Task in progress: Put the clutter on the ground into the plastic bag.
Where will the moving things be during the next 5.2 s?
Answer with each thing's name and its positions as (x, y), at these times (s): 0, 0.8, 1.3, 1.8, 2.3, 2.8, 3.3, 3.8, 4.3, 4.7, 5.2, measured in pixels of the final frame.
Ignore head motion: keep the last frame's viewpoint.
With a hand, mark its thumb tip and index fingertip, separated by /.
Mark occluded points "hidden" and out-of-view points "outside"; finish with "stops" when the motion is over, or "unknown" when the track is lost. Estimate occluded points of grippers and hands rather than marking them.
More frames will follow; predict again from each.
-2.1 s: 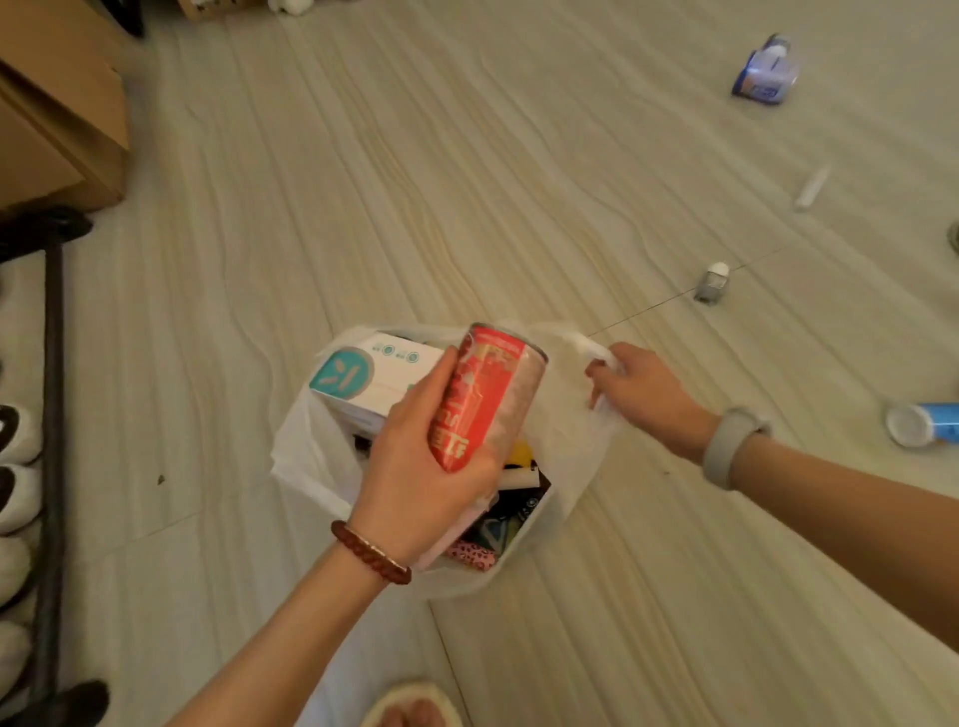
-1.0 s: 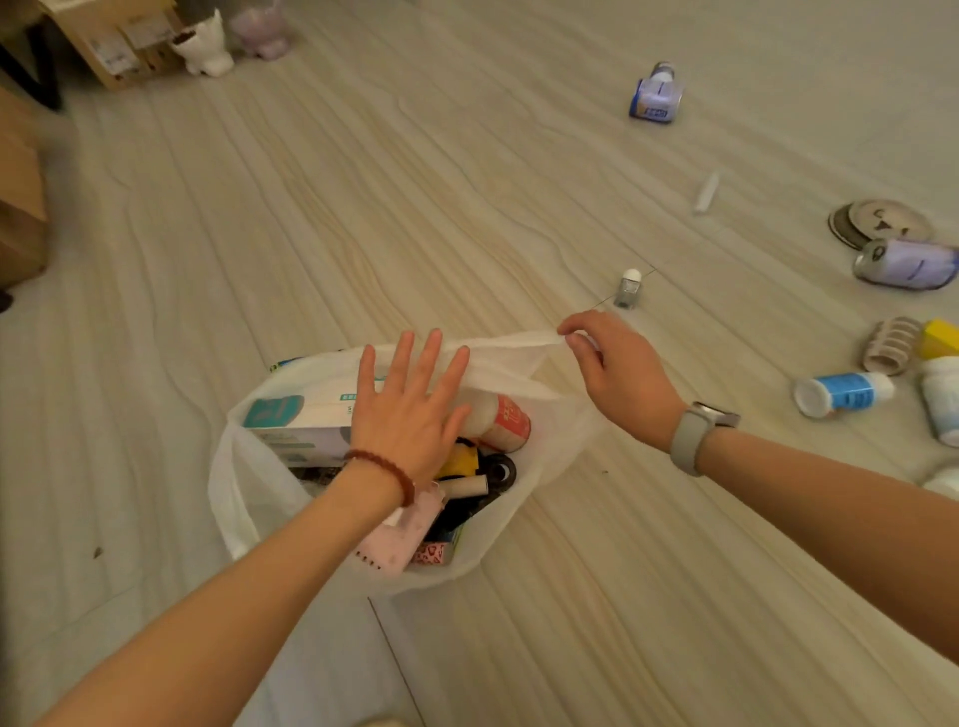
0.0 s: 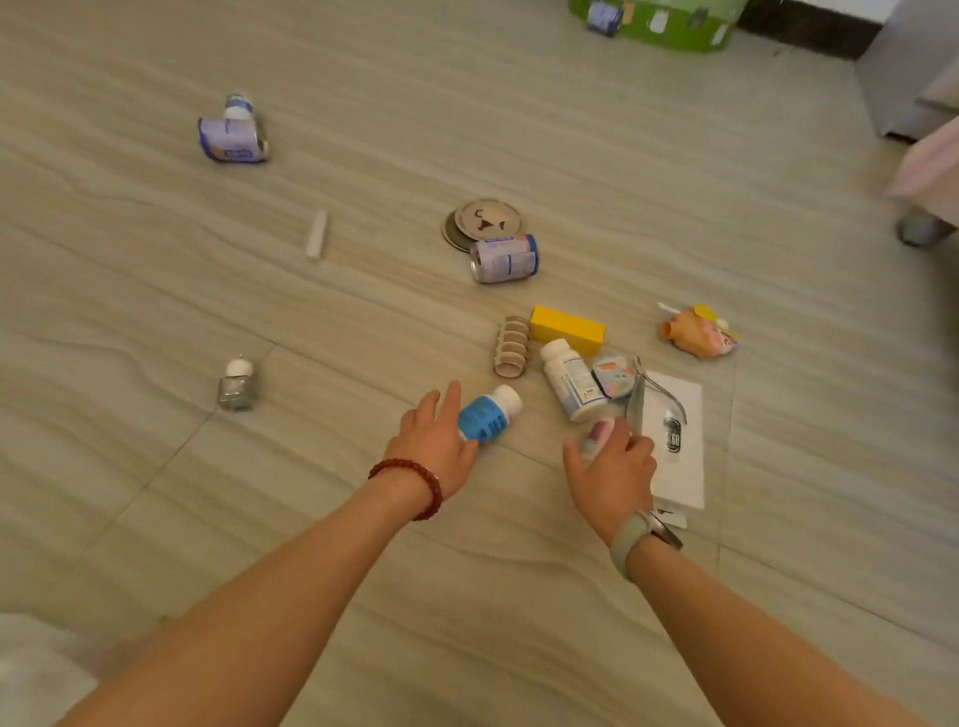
white bottle with bright blue label: (485, 415) (116, 527) outside outside outside outside stops
pink and white bottle: (598, 439) (248, 523) outside outside outside outside hidden hidden hidden hidden hidden
large white pill bottle: (572, 379) (572, 379) (572, 379) (572, 379) (572, 379) (572, 379) (572, 379) (572, 379) (568, 369) (516, 435) outside
flat white smartband box: (670, 439) (670, 439) (670, 439) (670, 439) (670, 439) (670, 439) (670, 439) (670, 439) (665, 428) (642, 458) (143, 600)
left hand: (470, 434)/(453, 375) (117, 610)/(91, 505) outside outside outside outside outside (475, 438)/(461, 405) (602, 388)/(550, 382) (521, 453)/(506, 453) outside
right hand: (570, 445)/(610, 425) (273, 542)/(282, 492) outside outside outside outside (119, 689)/(98, 634) (637, 444)/(680, 416) (631, 469)/(671, 430) (617, 502)/(649, 455) (151, 726)/(201, 562)

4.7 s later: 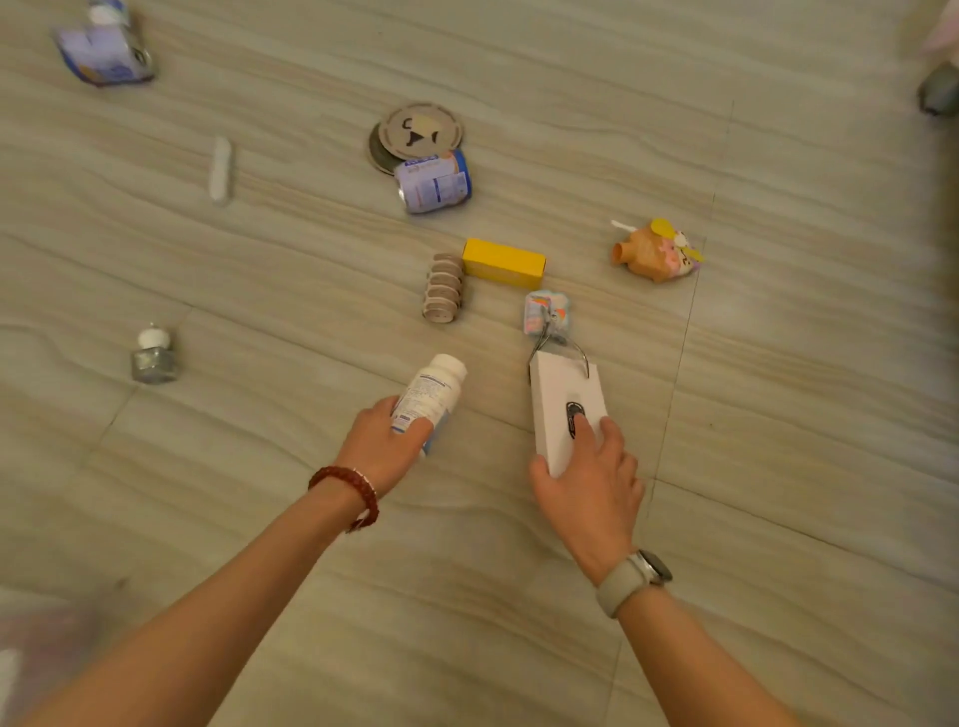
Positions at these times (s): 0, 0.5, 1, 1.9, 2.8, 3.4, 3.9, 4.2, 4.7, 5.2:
white plastic bag: (45, 652) (45, 652) (45, 652) outside outside stops
large white pill bottle: (427, 399) outside outside hidden outside stops
flat white smartband box: (569, 408) (58, 577) outside outside outside outside stops
small glass bottle with white cap: (154, 355) (154, 355) (154, 355) (154, 355) (154, 355) (154, 355) (177, 373) (192, 384) outside outside
beige ribbed hair clip: (444, 288) (444, 288) (444, 288) (444, 288) (444, 288) (444, 288) (430, 278) (350, 337) (27, 518) outside
left hand: (432, 418)/(425, 414) outside outside outside outside outside (208, 359)/(148, 323) (196, 401)/(191, 386) outside outside
right hand: (541, 454)/(580, 402) outside/(75, 569) outside outside outside (224, 400)/(227, 354) (418, 304)/(443, 268) (354, 359)/(356, 316) (32, 548)/(2, 475) outside

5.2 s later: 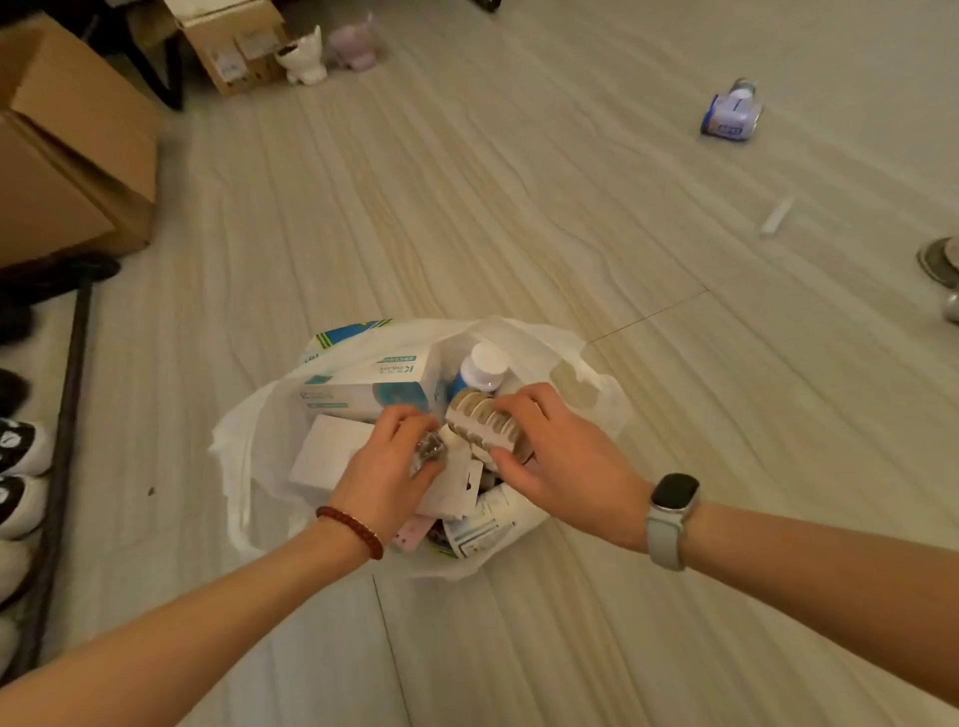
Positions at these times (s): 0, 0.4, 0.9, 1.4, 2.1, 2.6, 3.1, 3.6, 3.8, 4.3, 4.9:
small glass bottle with white cap: (429, 448) (440, 429) (445, 431) (445, 431) (445, 431) (445, 431) (445, 431) (445, 431) (445, 431) hidden hidden
beige ribbed hair clip: (485, 421) (464, 400) (473, 411) stops
small light blue cartoon case: outside outside outside outside outside (918, 452) (567, 406) (419, 440) (423, 466) (414, 445) (423, 445)
metal nail nippers: outside outside outside outside outside outside (671, 348) (462, 428) (471, 460) (476, 493) (494, 527)
left hand: (440, 458)/(435, 426) (443, 440)/(433, 419) (660, 370)/(669, 329) (916, 487)/(909, 430) outside (912, 473)/(913, 434) (556, 439)/(567, 377) (427, 455)/(403, 433) (412, 489)/(407, 455) (420, 506)/(402, 465) (428, 493)/(404, 456)
right hand: (488, 443)/(488, 394) (495, 468)/(480, 417) (758, 416)/(731, 377) outside outside outside (657, 399)/(679, 328) (475, 465)/(491, 410) (459, 478)/(473, 432) (499, 477)/(476, 459) (493, 526)/(487, 508)

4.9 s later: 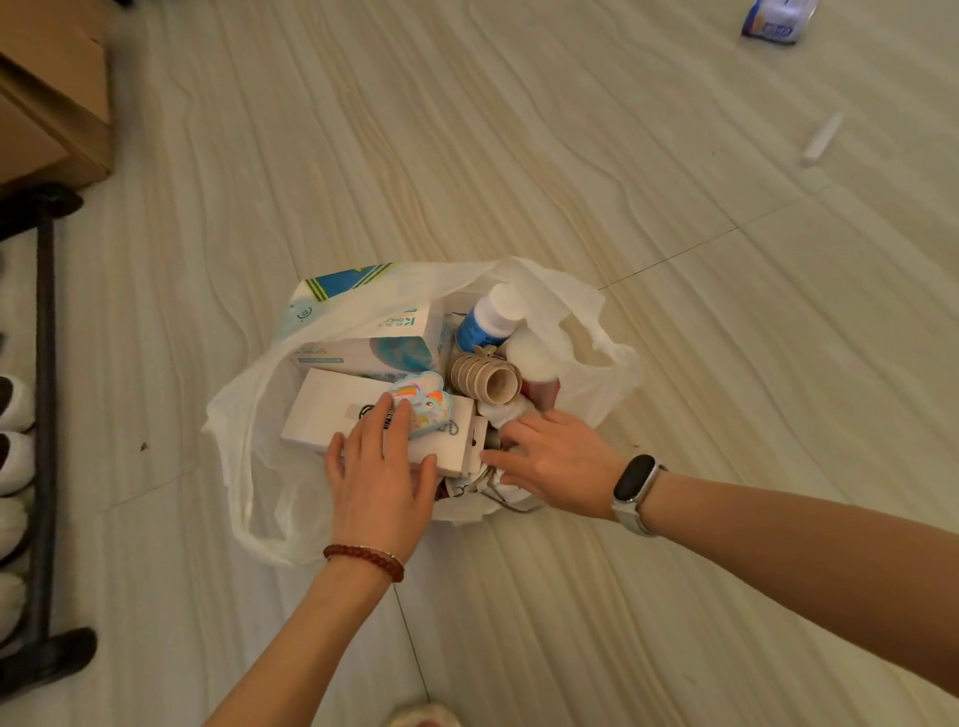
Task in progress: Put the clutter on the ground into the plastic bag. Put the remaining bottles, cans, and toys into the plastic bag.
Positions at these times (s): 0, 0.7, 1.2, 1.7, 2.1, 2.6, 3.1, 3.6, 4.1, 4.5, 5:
metal nail nippers: (502, 487) (509, 407) hidden hidden hidden hidden hidden hidden hidden hidden hidden
lavender drink can: (779, 18) (779, 18) (779, 18) (779, 18) (779, 18) (779, 18) (779, 18) (779, 18) outside outside hidden
left hand: (432, 456)/(406, 415) (433, 451)/(418, 419) (481, 341)/(461, 276) unknown
right hand: (501, 487)/(494, 468) (520, 415)/(521, 415) (622, 294)/(605, 248) unknown

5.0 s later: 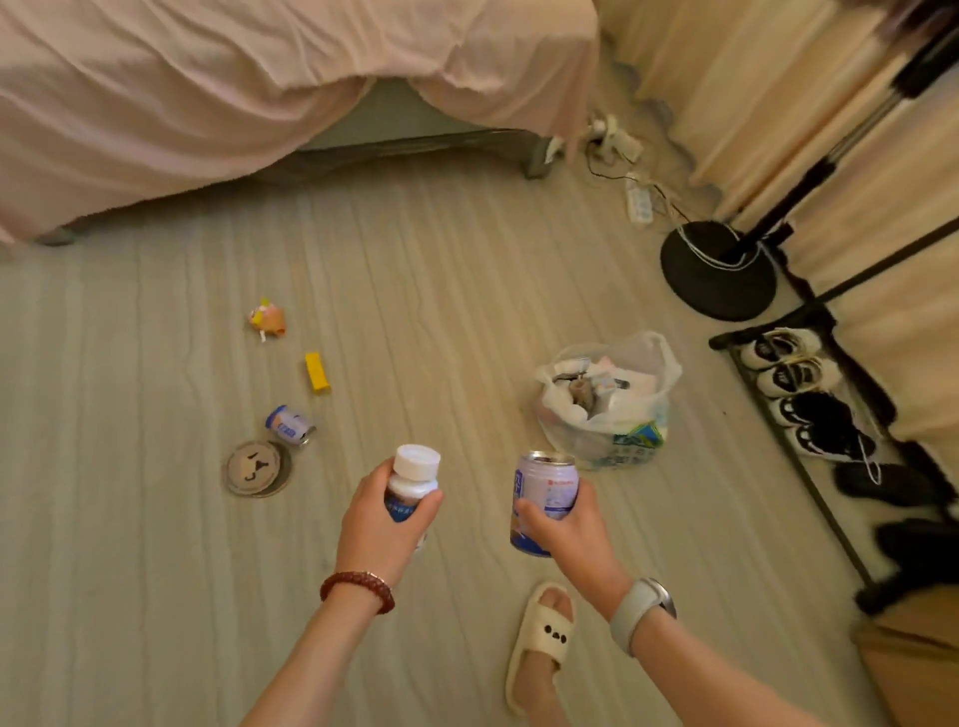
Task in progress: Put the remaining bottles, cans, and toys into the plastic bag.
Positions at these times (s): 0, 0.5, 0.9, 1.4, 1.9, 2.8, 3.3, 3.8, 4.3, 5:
white plastic bag: (604, 402) (604, 402) (604, 402) (604, 402) (604, 402) (628, 360) (598, 360) (608, 364) stops
small white bottle with blue label: (411, 483) (609, 329) (607, 311) (614, 364) (623, 347) (623, 347) (623, 347) hidden hidden hidden
lavender drink can: (542, 502) (688, 369) (640, 340) (626, 378) (651, 365) stops
left hand: (440, 491)/(417, 461) (608, 352)/(580, 344) (602, 340)/(586, 334) (603, 413)/(584, 393) (597, 386)/(573, 360) (589, 318)/(596, 323) (576, 325)/(566, 328) (551, 308)/(532, 294) (295, 488)/(273, 480) (256, 512)/(233, 519)
right hand: (516, 502)/(542, 483) (668, 376)/(692, 359) (628, 350)/(645, 335) (636, 381)/(633, 383) (631, 347)/(635, 343) (717, 319)/(710, 329) (675, 337)/(673, 332) (618, 308)/(605, 300) (420, 409)/(404, 399) (348, 548)/(339, 539)

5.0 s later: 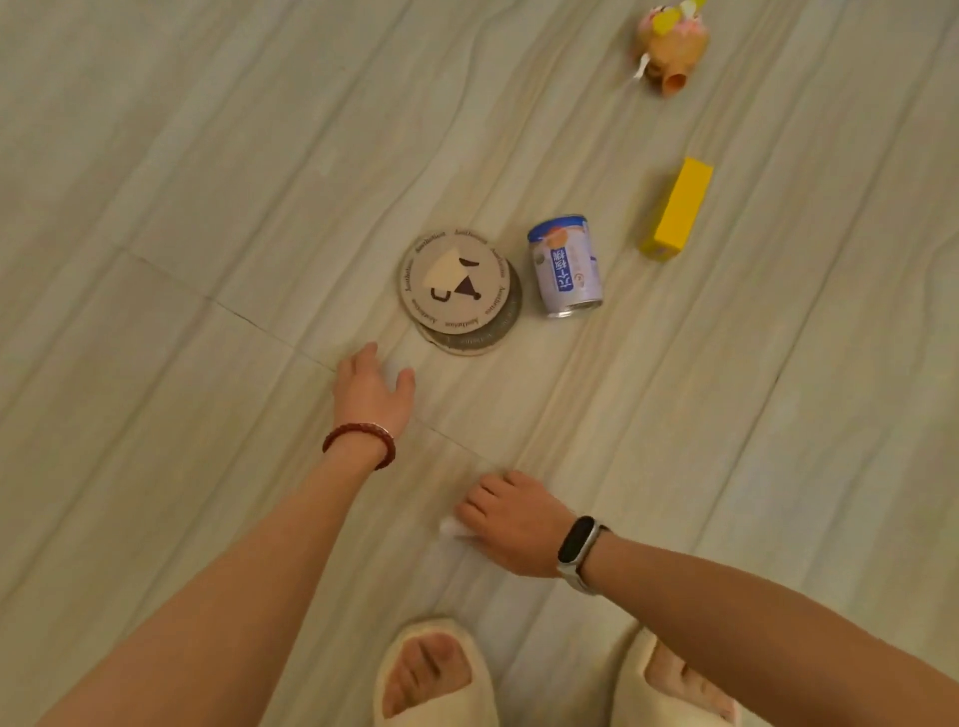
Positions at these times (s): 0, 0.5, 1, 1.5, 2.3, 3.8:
slim white tube: (454, 526) (564, 399) (773, 347) hidden outside outside
round cartoon-face coasters: (457, 286) (463, 287) (577, 245) hidden outside outside
left hand: (407, 365)/(369, 340) (471, 295)/(402, 262) (574, 243)/(546, 213) unknown
right hand: (484, 558)/(481, 526) (565, 415)/(556, 389) (749, 355)/(757, 305) unknown

